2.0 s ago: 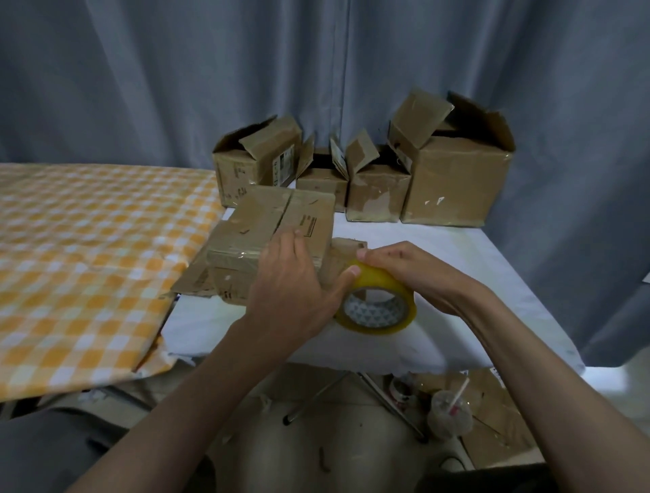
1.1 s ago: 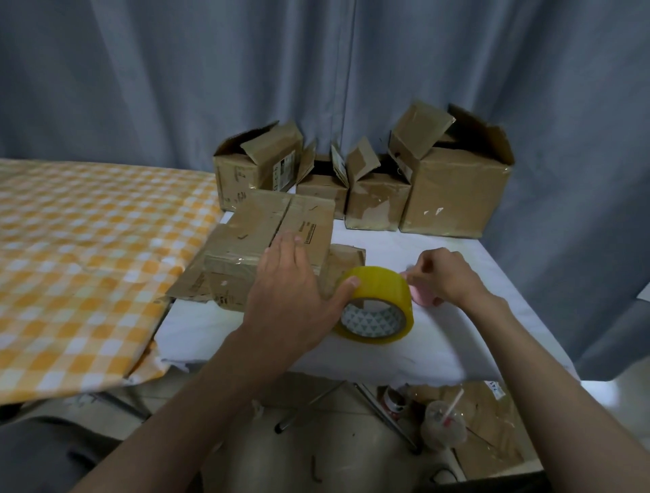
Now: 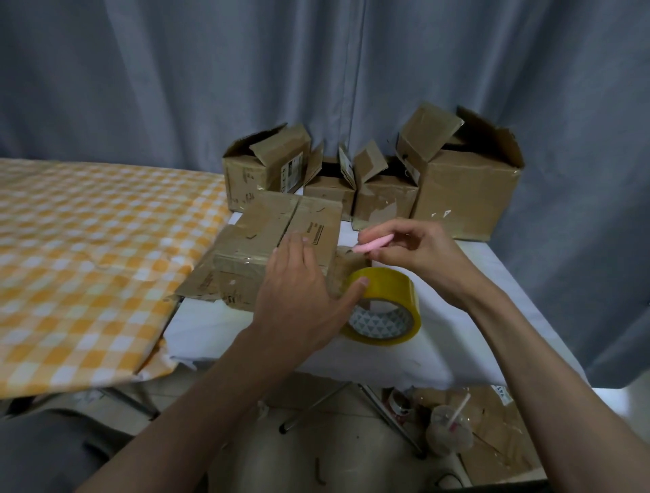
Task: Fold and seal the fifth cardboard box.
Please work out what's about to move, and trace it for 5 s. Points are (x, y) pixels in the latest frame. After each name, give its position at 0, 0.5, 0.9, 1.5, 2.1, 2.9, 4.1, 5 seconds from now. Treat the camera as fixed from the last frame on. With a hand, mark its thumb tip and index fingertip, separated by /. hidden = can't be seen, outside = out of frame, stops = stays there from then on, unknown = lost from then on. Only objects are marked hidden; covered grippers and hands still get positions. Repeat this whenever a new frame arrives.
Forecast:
yellow tape roll: (381, 306) (380, 306) (380, 308) (381, 306) (383, 308) (401, 311) (423, 284) (461, 276)
pink mini box cutter: (374, 244) (364, 253) (356, 264) (400, 268) hidden hidden hidden (401, 296)
left hand: (363, 279)/(305, 232) (364, 278)/(305, 231) (364, 278)/(306, 232) (364, 280)/(304, 231) (367, 277)/(306, 230) (336, 265)/(309, 248) (390, 244)/(391, 250) (343, 234)/(341, 224)
right hand: (373, 255)/(364, 242) (367, 257)/(358, 255) (362, 262)/(354, 268) (402, 270)/(385, 273) (349, 268)/(343, 276) (388, 265)/(381, 269) (405, 261)/(406, 247) (462, 276)/(462, 266)

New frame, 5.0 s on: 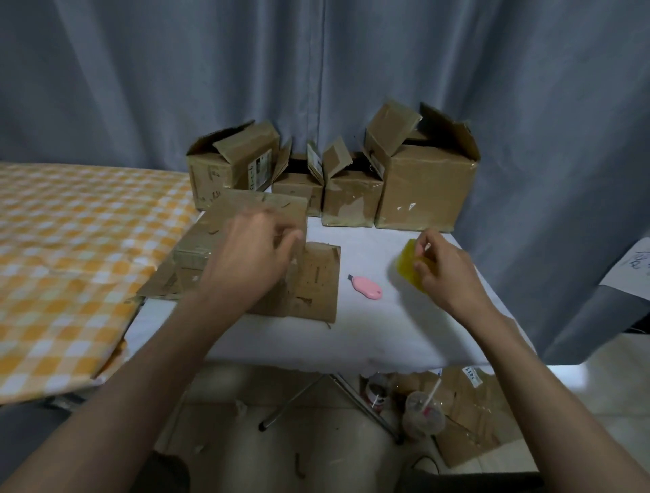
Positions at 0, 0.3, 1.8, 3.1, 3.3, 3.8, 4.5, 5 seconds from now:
small brown cardboard box: (242, 249) (249, 254) (261, 257) (260, 254) (260, 254) (263, 253) (262, 191) (260, 270)
yellow tape roll: (414, 264) (438, 274) (434, 278) stops
left hand: (303, 228)/(302, 219) (210, 228)/(201, 222) (231, 267)/(208, 263) (227, 268)/(218, 258) (259, 269)/(240, 244) (273, 246)/(284, 220) (167, 149)/(206, 183) (173, 214)/(212, 211)
right hand: (421, 265)/(420, 255) (411, 275)/(406, 257) (306, 270)/(319, 265) (313, 269)/(320, 260) (305, 257)/(317, 259) (308, 240)/(313, 232) (355, 197)/(330, 216) (361, 221)/(334, 227)

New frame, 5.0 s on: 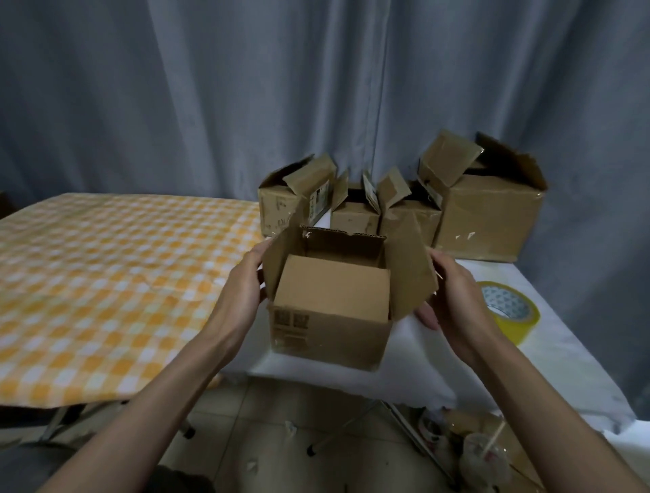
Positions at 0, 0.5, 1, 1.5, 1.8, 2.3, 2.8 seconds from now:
small brown cardboard box: (335, 297) (349, 299) (345, 297) (346, 296) (345, 298) (336, 295) (336, 255)
left hand: (262, 244)/(294, 242) (326, 281)/(311, 243) (321, 289)/(338, 198) (327, 277)/(333, 214) (346, 240)/(345, 241) (345, 312)/(330, 258) (332, 251)/(318, 226)
right hand: (429, 253)/(401, 258) (407, 244)/(393, 270) (428, 252)/(411, 263) (374, 261)/(375, 245) (365, 271)/(370, 251) (350, 282)/(358, 253) (357, 243)/(357, 228)

